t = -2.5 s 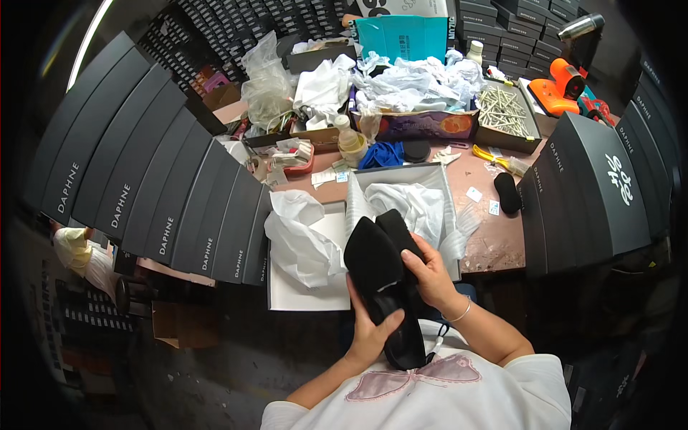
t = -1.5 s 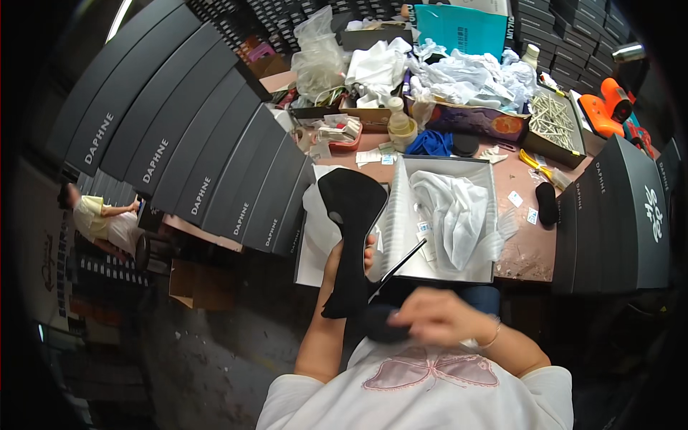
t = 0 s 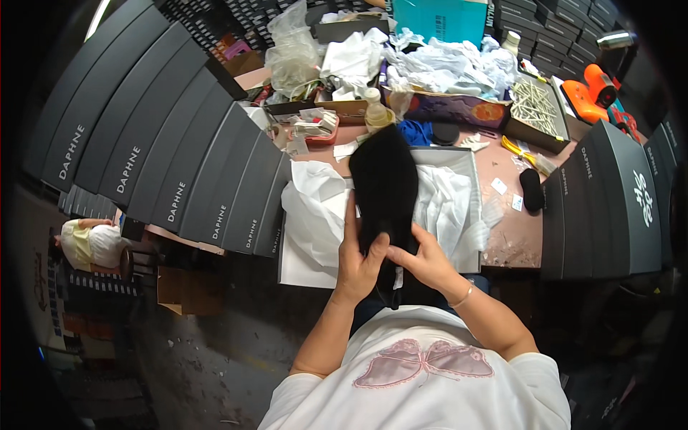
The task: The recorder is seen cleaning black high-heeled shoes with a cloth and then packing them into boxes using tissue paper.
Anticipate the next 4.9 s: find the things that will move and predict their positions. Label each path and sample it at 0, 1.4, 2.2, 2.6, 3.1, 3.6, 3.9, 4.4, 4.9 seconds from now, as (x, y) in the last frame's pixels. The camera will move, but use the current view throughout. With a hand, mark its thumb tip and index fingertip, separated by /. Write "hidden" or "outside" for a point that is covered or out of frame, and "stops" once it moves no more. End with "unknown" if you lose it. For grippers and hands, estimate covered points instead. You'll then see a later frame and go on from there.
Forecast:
black high-heeled shoe: (384, 210) (367, 278) (377, 237) stops
black high-heeled shoe: hidden hidden hidden hidden hidden (442, 204) (507, 168) (394, 207) (365, 210)
black cleaning pad: (407, 242) hidden (517, 171) stops
white tissue shoe bag: (443, 210) (443, 210) (431, 198) (422, 179) (376, 182) (388, 232) (359, 174) (462, 185) (462, 185)
white shoe support stick: hidden hidden hidden hidden hidden hidden (532, 169) (427, 233) hidden
left hand: (384, 232)/(350, 194) (353, 271)/(356, 263) (315, 268)/(355, 263) (410, 242)/(421, 227) (354, 240)/(372, 226) (371, 260)/(377, 243) (273, 210)/(292, 195) (384, 206)/(415, 191) (328, 206)/(385, 210)
right hand: (387, 251)/(387, 219) (372, 294)/(361, 281) (426, 215)/(427, 181) (439, 210)/(463, 168) (458, 225)/(451, 213) (466, 236)/(464, 179) (565, 177)/(563, 166) (463, 276)/(456, 244) (505, 182)/(506, 177)

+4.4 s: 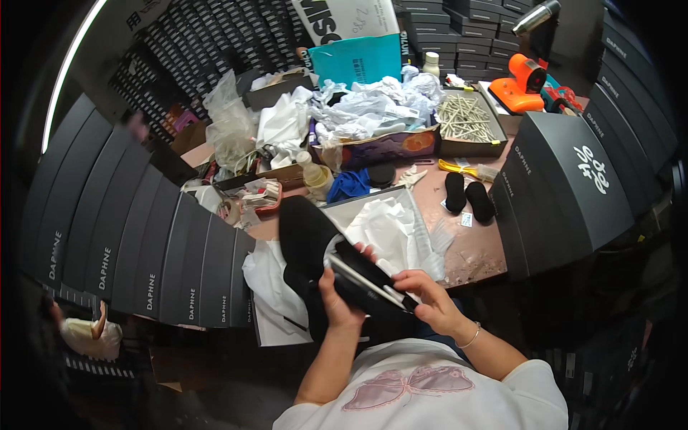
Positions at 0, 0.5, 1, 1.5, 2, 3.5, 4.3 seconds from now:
black high-heeled shoe: (335, 264) (312, 273) (354, 298) (345, 302) (354, 302) (343, 286) (362, 333)
left hand: (324, 267)/(354, 244) (277, 277)/(331, 268) (320, 286)/(355, 273) (307, 289)/(347, 276) (321, 292)/(358, 279) (347, 313)/(359, 286) (358, 331)/(326, 307)
right hand: (411, 311)/(399, 283) (439, 209)/(439, 204) (342, 289)/(346, 279) (347, 280)/(343, 268) (358, 282)/(353, 277) (360, 251)/(343, 238) (375, 340)/(354, 291)

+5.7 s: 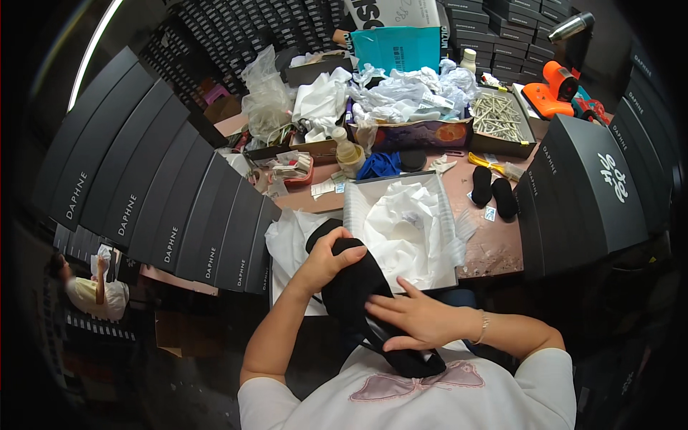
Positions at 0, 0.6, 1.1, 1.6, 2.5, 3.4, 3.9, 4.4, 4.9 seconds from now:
black high-heeled shoe: (365, 301) (365, 286) (337, 290) (367, 285) (351, 289) (365, 291) (375, 291) (368, 288) (371, 293)
crumpled tissue wad: hidden hidden hidden hidden hidden (412, 228) (402, 242) (390, 259) (371, 283)
white toe insert: hidden hidden hidden (380, 308) (353, 289) (375, 286) (390, 284) (365, 270) hidden
left hand: (362, 250)/(353, 245) (325, 288)/(335, 264) (293, 273)/(341, 265) (345, 284)/(355, 267) (315, 281)/(348, 269) (335, 288)/(343, 268) (380, 303)/(359, 279) (347, 287)/(374, 284) (364, 295)/(368, 283)
right hand: (387, 348)/(371, 306) (362, 296)/(350, 276) (406, 233)/(403, 223) (387, 323)/(391, 316) (388, 261)/(388, 247) (421, 264)/(418, 251) (391, 277)/(385, 252) (415, 238)/(411, 221) (380, 300)/(370, 288)

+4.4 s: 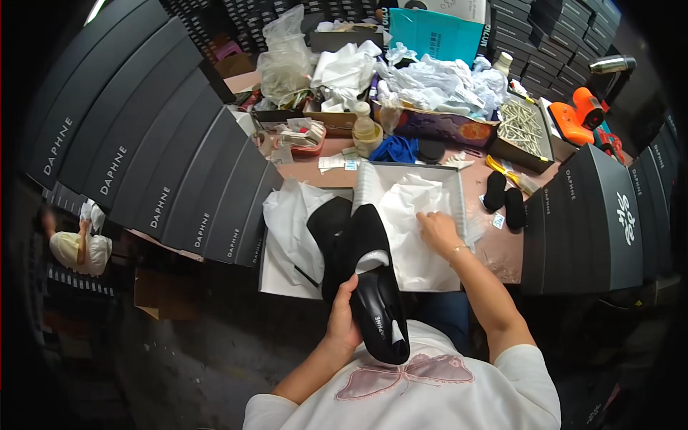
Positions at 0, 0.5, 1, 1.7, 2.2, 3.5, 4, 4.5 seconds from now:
black high-heeled shoe: (372, 279) (376, 285) (387, 274) (374, 235) (390, 257) (398, 266) (407, 260) (392, 265)
black cleaning pad: (495, 191) (495, 191) (495, 191) (490, 185) (429, 193) (433, 185) (467, 208) (450, 180)
crumpled tissue wad: (402, 253) (383, 278) (395, 279) (370, 211) hidden (411, 274) hidden hidden
left hand: (351, 276)/(378, 275) (369, 287)/(373, 273) (398, 307)/(380, 273) (375, 241)/(383, 241) (388, 270)/(395, 281) (326, 284)/(319, 245) (361, 287)/(394, 265) (345, 283)/(368, 264)
right hand: (422, 231)/(421, 213) (385, 295)/(378, 281) (396, 270)/(406, 223) (487, 200)/(491, 192) (416, 233)/(408, 219) (431, 247)/(448, 187) (492, 209)/(482, 189) (455, 198)/(451, 182)

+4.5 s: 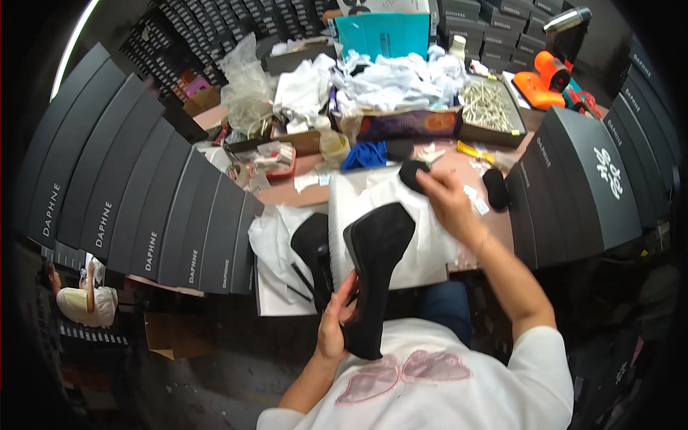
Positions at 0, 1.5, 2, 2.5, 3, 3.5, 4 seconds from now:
black high-heeled shoe: (374, 269) (310, 226) (347, 225) (317, 216) (299, 296) (305, 310) (312, 300)
black cleaning pad: (415, 176) (408, 263) (371, 255) (393, 241) (355, 271) (362, 309) (370, 282)
left hand: (330, 293)/(353, 271) (299, 260)/(321, 242) (326, 275)/(336, 251) (302, 274)/(310, 256) (344, 273)/(369, 268) (349, 302)/(361, 294) (311, 288)/(326, 279)
right hand: (425, 193)/(418, 177) (424, 268)/(413, 248) (356, 289)/(358, 241) (386, 266)/(398, 218) (363, 282)/(351, 258) (364, 304)/(352, 285) (399, 292)/(382, 276)

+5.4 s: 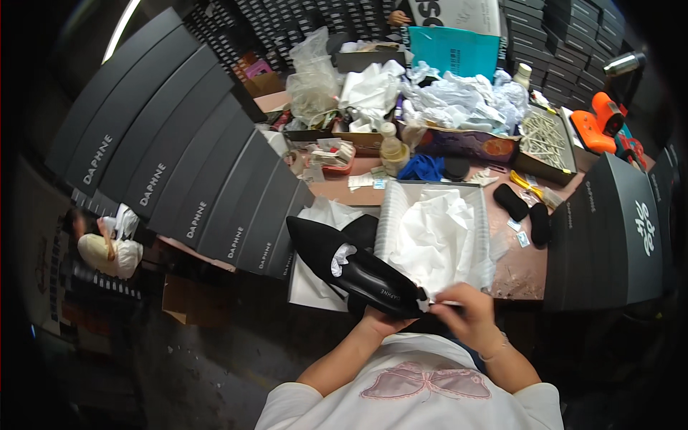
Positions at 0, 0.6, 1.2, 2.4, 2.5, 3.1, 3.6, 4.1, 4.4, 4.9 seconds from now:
black high-heeled shoe: (355, 269) (509, 220) (536, 244) (413, 235) (405, 241) (413, 277) hidden hidden hidden hidden
white tissue shoe bag: (432, 234) (432, 234) (433, 177) (341, 208) (347, 202) (347, 226) (404, 233) (413, 219) (352, 208) (477, 251)
left hand: (388, 279)/(404, 279) (445, 288)/(441, 272) (416, 91)/(418, 94) (329, 263)/(349, 249) (320, 255)/(337, 237) (364, 299)/(389, 286) (432, 331)/(455, 324) (357, 276)/(364, 243) (327, 249)/(327, 234) (430, 282)/(447, 252)
right hand: (431, 312)/(436, 299) (508, 302)/(500, 268) (549, 275)/(523, 262) (429, 255)/(419, 249) (425, 258)/(413, 252) (415, 259)/(399, 246) (404, 238)/(392, 222) (389, 258)/(385, 232) (405, 327)/(391, 295) (491, 265)/(473, 250)

